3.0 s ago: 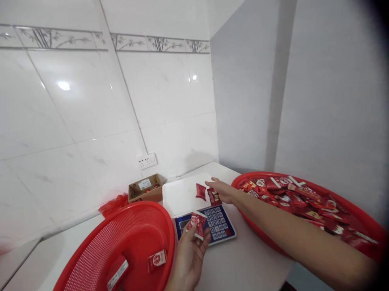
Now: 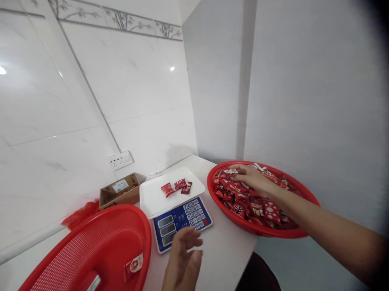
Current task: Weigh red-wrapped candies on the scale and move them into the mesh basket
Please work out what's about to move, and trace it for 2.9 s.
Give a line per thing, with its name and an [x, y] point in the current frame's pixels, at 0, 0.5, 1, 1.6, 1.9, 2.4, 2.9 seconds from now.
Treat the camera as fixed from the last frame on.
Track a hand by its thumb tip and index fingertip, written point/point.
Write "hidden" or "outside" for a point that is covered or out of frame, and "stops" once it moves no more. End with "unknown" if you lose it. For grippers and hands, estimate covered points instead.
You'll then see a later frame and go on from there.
red and white candy packet: hidden [188, 248] [162, 257] [159, 236] [154, 210] [172, 247] [185, 269]
maroon candy with white print: hidden [196, 255] [200, 224] [181, 222] [178, 192] [174, 195] [174, 195]
long bright red candy: hidden [213, 266] [221, 252] [203, 252] [192, 218] [200, 244] [208, 280]
left hand: [195, 242]/[193, 226] [187, 240]/[191, 234] [155, 247]/[156, 250] [161, 233]/[160, 226] [155, 213]/[156, 207] [174, 255]/[172, 247] [189, 275]/[181, 259]
right hand: [231, 179]/[226, 170] [199, 254]/[186, 242] [201, 221]/[202, 233] [181, 224]/[183, 229] [177, 199]/[175, 196] [181, 221]/[180, 218] [181, 254]/[191, 267]

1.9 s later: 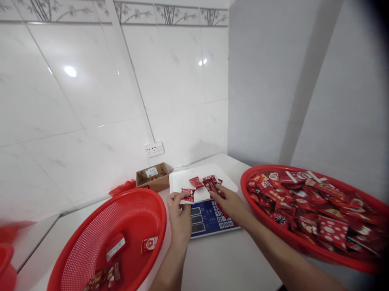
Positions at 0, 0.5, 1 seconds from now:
red and white candy packet: [188, 196] [205, 234] [217, 257]
long bright red candy: [224, 213] [232, 239] [243, 275]
left hand: [189, 199]/[190, 194] [208, 241]/[204, 234] [223, 263]/[212, 247]
right hand: [210, 191]/[207, 188] [214, 213]/[210, 210] [214, 242]/[222, 258]

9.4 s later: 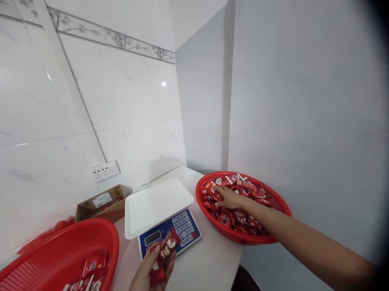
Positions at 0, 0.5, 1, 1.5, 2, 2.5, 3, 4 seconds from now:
long bright red candy: [157, 268] [157, 265] [156, 276] outside outside outside outside [158, 275]
maroon candy with cream print: [168, 245] [169, 247] [166, 251] [143, 276] [147, 276] [148, 275] [161, 259] [166, 188]
red candy with white label: hidden hidden [190, 176] [163, 183] [167, 201] stops
tiny red candy: hidden hidden hidden hidden [172, 184] [132, 206] stops
left hand: [161, 247]/[159, 242] [165, 248]/[159, 237] [162, 254]/[155, 240] [139, 281]/[136, 263] [142, 280]/[143, 260] [143, 278]/[143, 259] [159, 261]/[157, 253] [162, 261]/[160, 256]
right hand: [217, 205]/[214, 186] [220, 194]/[214, 185] [187, 181]/[189, 176] [161, 189]/[165, 184] [168, 192]/[169, 185] [158, 207]/[161, 200] [168, 261]/[166, 261] [178, 236]/[176, 233]

